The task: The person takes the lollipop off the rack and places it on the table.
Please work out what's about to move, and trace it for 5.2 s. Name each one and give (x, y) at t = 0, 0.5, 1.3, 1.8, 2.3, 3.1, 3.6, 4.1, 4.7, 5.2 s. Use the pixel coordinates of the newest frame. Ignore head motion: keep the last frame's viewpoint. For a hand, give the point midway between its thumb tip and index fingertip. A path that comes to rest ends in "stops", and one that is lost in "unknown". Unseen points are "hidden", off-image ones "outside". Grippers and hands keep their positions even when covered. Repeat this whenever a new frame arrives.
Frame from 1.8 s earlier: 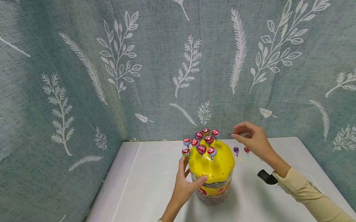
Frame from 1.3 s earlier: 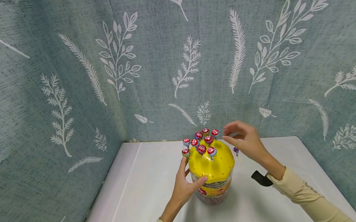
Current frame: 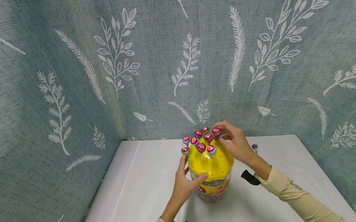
blue and red lollipop: (216, 131) (220, 126) (233, 126) (242, 128) (251, 130) (259, 133) (261, 137) (264, 142) (262, 146) (262, 146)
right hand: (209, 133) (213, 128) (227, 128) (235, 130) (245, 132) (253, 135) (257, 138) (259, 142) (258, 147) (259, 147)

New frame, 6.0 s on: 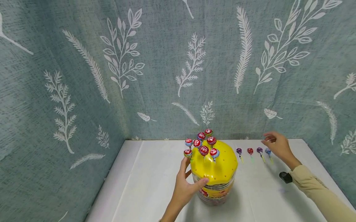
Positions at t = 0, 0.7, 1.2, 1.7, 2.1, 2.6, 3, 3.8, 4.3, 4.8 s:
blue and red lollipop: (214, 153) (214, 153) (214, 153) (214, 153) (214, 153) (214, 153) (215, 153) (231, 140) (243, 138) (254, 137)
right hand: (257, 137) (247, 134) (239, 136) (225, 145) (215, 153) (209, 154) (209, 155) (226, 143) (238, 141) (249, 140)

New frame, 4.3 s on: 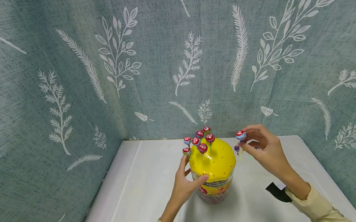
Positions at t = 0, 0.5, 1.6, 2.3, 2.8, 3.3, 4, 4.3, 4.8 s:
blue and red lollipop: (241, 135) (251, 133) (267, 133) (272, 133) (273, 136) (274, 139) (273, 144) stops
right hand: (236, 138) (247, 137) (262, 134) (267, 134) (269, 136) (270, 140) (271, 146) (270, 147) (271, 144)

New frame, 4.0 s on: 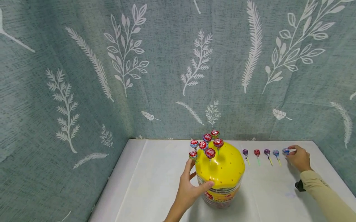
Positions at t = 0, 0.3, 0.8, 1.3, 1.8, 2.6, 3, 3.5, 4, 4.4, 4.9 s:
dark red lollipop: (218, 142) (218, 142) (218, 142) (218, 142) (218, 142) (218, 142) (218, 142) (218, 142) (218, 143) (221, 140) (235, 137)
right hand: (282, 152) (281, 153) (283, 150) (277, 140) (267, 133) (248, 131) (234, 139) (216, 144) (214, 145) (217, 142) (230, 138)

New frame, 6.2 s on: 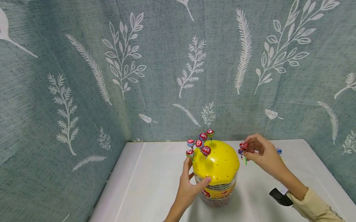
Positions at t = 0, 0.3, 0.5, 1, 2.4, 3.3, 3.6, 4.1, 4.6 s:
dark red lollipop: (244, 146) (243, 149) (242, 151) (240, 157) (240, 169) stops
right hand: (238, 147) (238, 150) (237, 151) (235, 157) (234, 170) (235, 169) (236, 164) (234, 145) (227, 134)

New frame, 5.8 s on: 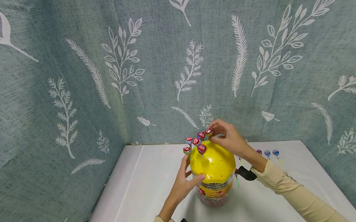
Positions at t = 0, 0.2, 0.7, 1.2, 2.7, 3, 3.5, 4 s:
green and red lollipop: (209, 133) (209, 131) (214, 127) (224, 129) (242, 148) (243, 152) (245, 160) (246, 166)
right hand: (204, 134) (204, 132) (208, 129) (218, 130) (236, 148) (237, 152) (239, 159) (241, 167)

